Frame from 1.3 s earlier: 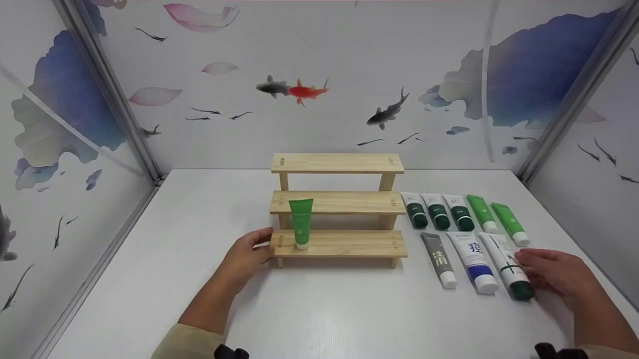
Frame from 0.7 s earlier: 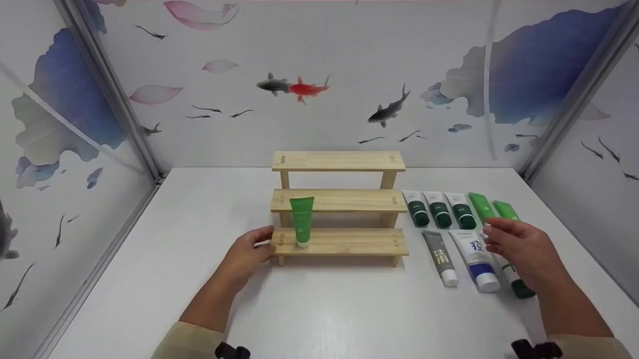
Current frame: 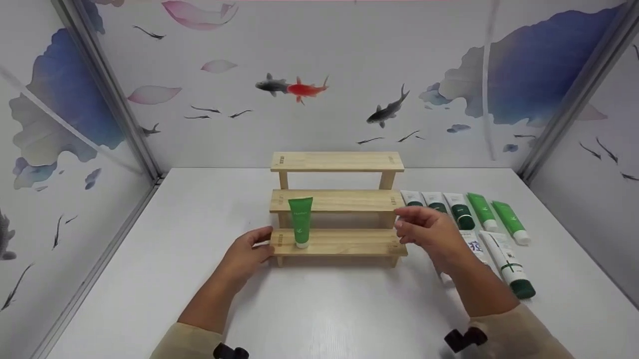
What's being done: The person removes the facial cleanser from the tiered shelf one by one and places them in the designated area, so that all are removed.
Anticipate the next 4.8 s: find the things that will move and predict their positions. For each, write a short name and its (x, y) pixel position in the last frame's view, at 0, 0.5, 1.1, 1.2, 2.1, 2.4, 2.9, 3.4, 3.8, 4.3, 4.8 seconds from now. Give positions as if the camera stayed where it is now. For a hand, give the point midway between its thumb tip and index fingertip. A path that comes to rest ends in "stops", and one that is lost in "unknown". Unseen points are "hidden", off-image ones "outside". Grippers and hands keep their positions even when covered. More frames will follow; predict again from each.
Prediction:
light green facial cleanser tube with white cap: (301, 221) (301, 221) (301, 221) (301, 221) (302, 221) (311, 219) (335, 217) (365, 217) (394, 214) (432, 210) (474, 214)
right hand: (398, 219) (361, 220) (326, 219) (323, 219) (309, 223) (316, 220) (341, 219) (370, 218) (398, 214) (435, 211) (480, 215)

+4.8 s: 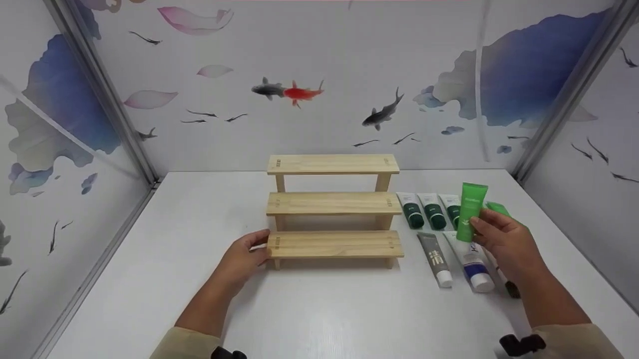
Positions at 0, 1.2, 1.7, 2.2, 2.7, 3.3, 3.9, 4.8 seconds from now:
light green facial cleanser tube with white cap: (469, 214) (533, 251) (533, 263) stops
right hand: (474, 215) (540, 245) (539, 256) (537, 259) (535, 260) (539, 263) (540, 250) (453, 220)

